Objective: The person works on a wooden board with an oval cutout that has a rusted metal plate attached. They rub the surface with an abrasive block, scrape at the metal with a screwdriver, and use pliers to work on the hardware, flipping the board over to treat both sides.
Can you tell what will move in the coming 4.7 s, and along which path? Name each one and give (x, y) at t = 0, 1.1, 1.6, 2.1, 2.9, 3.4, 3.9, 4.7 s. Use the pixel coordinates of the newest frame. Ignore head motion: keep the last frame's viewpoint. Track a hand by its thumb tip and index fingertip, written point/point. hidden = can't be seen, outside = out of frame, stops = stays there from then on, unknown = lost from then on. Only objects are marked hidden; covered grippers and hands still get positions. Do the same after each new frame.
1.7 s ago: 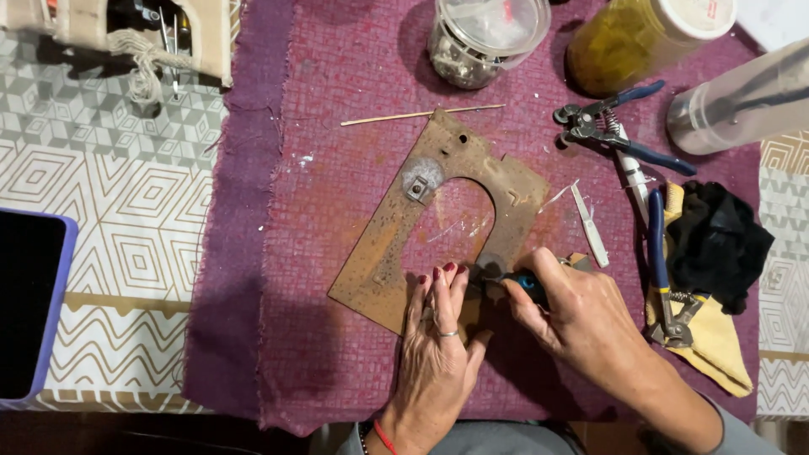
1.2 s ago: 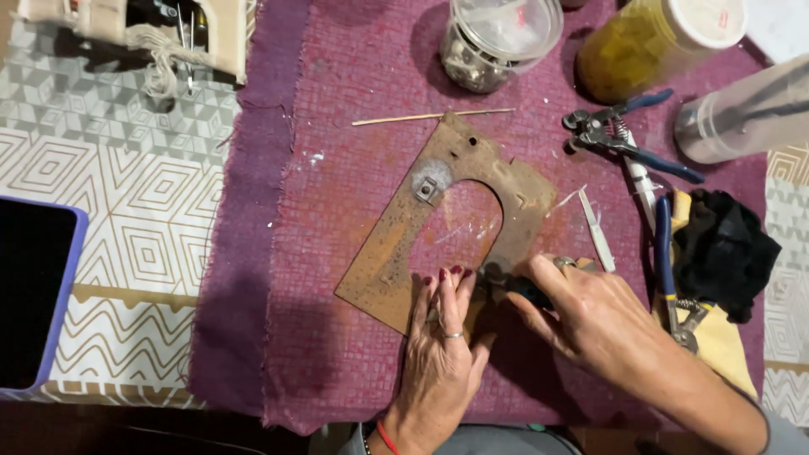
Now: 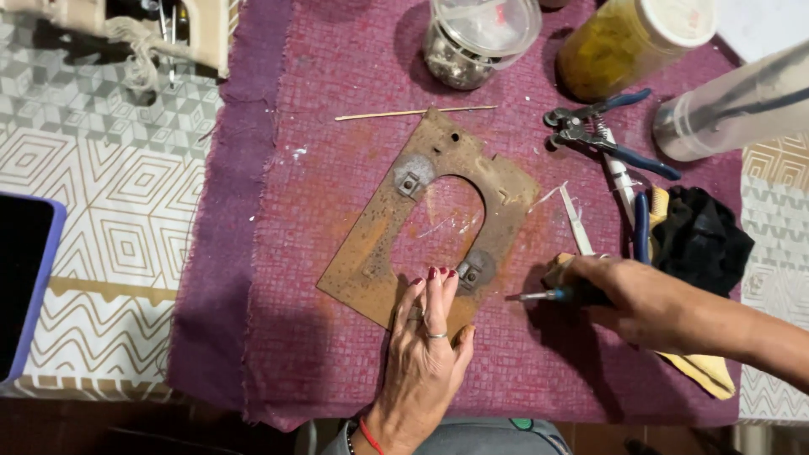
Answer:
stubby black and blue screwdriver: (571, 294) (524, 282) (522, 281) (506, 277) (493, 267) (491, 263) (491, 266) (485, 266)
left hand: (466, 327)/(438, 273) (477, 318)/(449, 265) (481, 318)/(451, 265) (483, 321)/(452, 265) (479, 319)/(444, 264) (496, 319)/(429, 268) (487, 327)/(397, 270) (482, 325)/(393, 272)
right hand: (592, 317)/(565, 297) (531, 289)/(514, 293) (529, 287)/(506, 281) (513, 287)/(529, 321) (512, 273)/(526, 290) (513, 267)/(527, 283) (513, 272)/(524, 282) (506, 271)/(518, 284)

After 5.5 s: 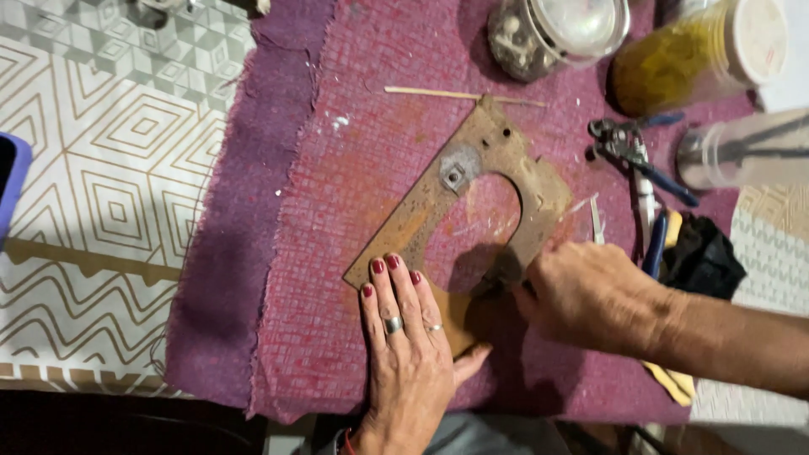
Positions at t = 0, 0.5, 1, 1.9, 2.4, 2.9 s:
rusty brown board with oval cutout: (465, 229) (467, 235) (463, 234) (554, 237) (528, 264) (508, 270)
stubby black and blue screwdriver: (514, 284) (538, 301) (569, 326) (661, 352) (603, 304) (601, 319)
left hand: (491, 343)/(416, 272) (487, 347)/(413, 278) (469, 352)/(462, 300) (495, 364)/(511, 285) (439, 310)/(471, 271) (408, 315)/(436, 274)
right hand: (526, 293)/(550, 292) (536, 313)/(535, 295) (586, 321)/(535, 295) (691, 355)/(650, 363) (590, 316)/(584, 316) (561, 344)/(592, 330)

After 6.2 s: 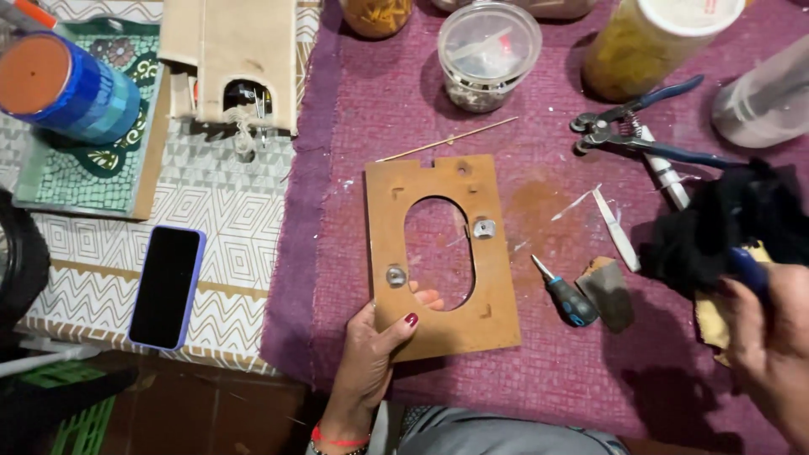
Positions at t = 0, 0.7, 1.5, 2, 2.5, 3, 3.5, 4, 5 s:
rusty brown board with oval cutout: (440, 255) (437, 263) (438, 260) (436, 259) (436, 258) (401, 245) (427, 256) (440, 292) (435, 287)
stubby black and blue screwdriver: (568, 298) (568, 298) (568, 298) (568, 298) (568, 298) (568, 298) (585, 290) (598, 281) (566, 274)
large pliers with blue and yellow handles: (748, 272) outside (685, 272) (678, 271) (676, 263) (671, 259) (678, 265) stops
left hand: (415, 328)/(414, 289) (403, 315)/(413, 293) (404, 313)/(414, 294) (408, 315)/(411, 296) (407, 316)/(407, 288) (364, 330)/(379, 317) (390, 317)/(389, 298) (391, 341)/(406, 319) (461, 257)/(429, 216)
right hand: (735, 289)/(741, 276) outside (753, 185)/(723, 193) (699, 231)/(753, 179) (676, 235)/(719, 189) (680, 240)/(722, 198) (591, 307)/(601, 278) (603, 298)/(612, 269) (505, 327)/(525, 288)

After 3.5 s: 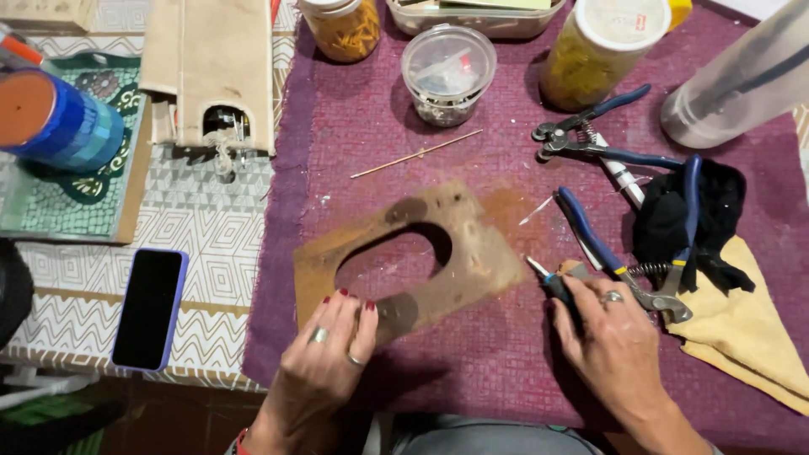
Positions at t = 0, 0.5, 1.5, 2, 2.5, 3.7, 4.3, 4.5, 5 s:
rusty brown board with oval cutout: (402, 263) (418, 297) (414, 293) stops
stubby black and blue screwdriver: (556, 288) (569, 278) (539, 276) stops
left hand: (369, 324)/(367, 306) (374, 349)/(387, 326) (438, 263)/(404, 225) (432, 264)/(411, 224) (422, 266)/(409, 233) (417, 266)/(417, 241) (432, 264)/(415, 243) stops
right hand: (562, 303)/(569, 275) (573, 295)/(580, 266) (482, 328)/(498, 289) stops

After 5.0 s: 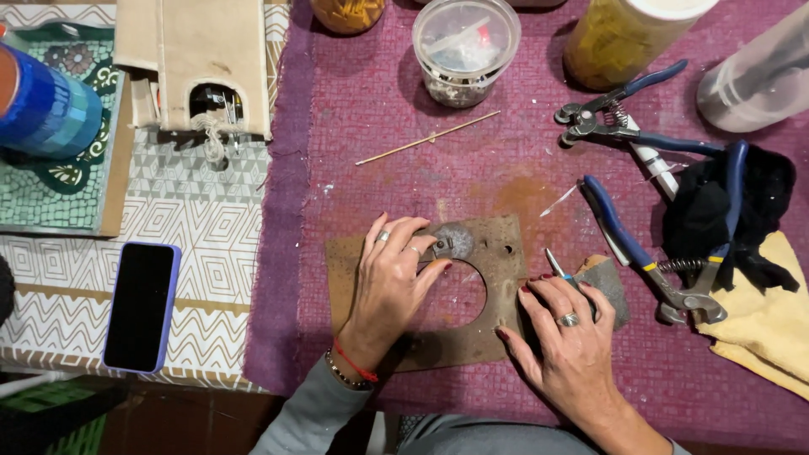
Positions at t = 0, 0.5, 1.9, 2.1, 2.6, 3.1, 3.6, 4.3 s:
rusty brown board with oval cutout: (429, 294) (429, 294) (426, 304) (422, 300) (432, 294) (438, 262) (439, 249) (439, 249)
stubby black and blue screwdriver: (564, 273) (564, 273) (564, 273) (567, 301) (605, 261) (569, 198) (549, 127) (511, 163)
left hand: (448, 264)/(435, 243) (408, 305)/(413, 299) (394, 378)/(407, 353) (392, 368)/(389, 346) (401, 358)/(409, 333) (403, 335)/(416, 273) (462, 228)/(454, 183) (464, 220)/(457, 194)
right hand: (502, 331)/(520, 292) (502, 326)/(516, 291) (549, 319)/(551, 286) (551, 325)/(579, 284) (612, 291)/(612, 255) (572, 202)/(562, 195) (572, 119)/(565, 102) (515, 157)/(510, 131)

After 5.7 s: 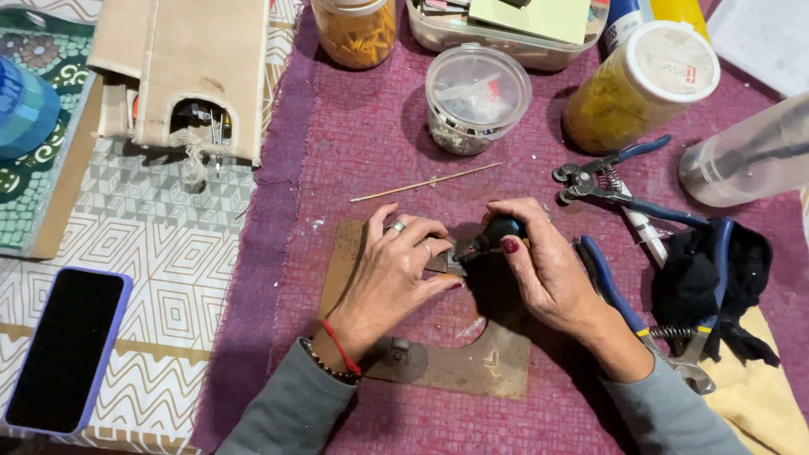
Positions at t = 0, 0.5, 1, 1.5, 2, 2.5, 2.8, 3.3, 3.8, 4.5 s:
stubby black and blue screwdriver: (494, 235) (487, 241) (495, 224) (490, 232) (475, 243) (473, 245) (479, 246) (480, 236) (513, 238) (515, 243)
left hand: (459, 283)/(451, 249) (441, 277)/(445, 244) (434, 276)/(439, 251) (433, 271)/(435, 252) (433, 271)/(436, 254) (435, 272)/(436, 258) (435, 270)/(436, 258) (434, 271)/(435, 254) stops
right hand: (504, 239)/(490, 203) (491, 240)/(479, 214) (460, 215)/(468, 220) (459, 208)/(442, 199) (473, 222)/(451, 197) (473, 225)/(453, 215) (477, 220)/(458, 212) (475, 230)/(461, 221) (500, 241)/(512, 218) (513, 256)/(530, 244)

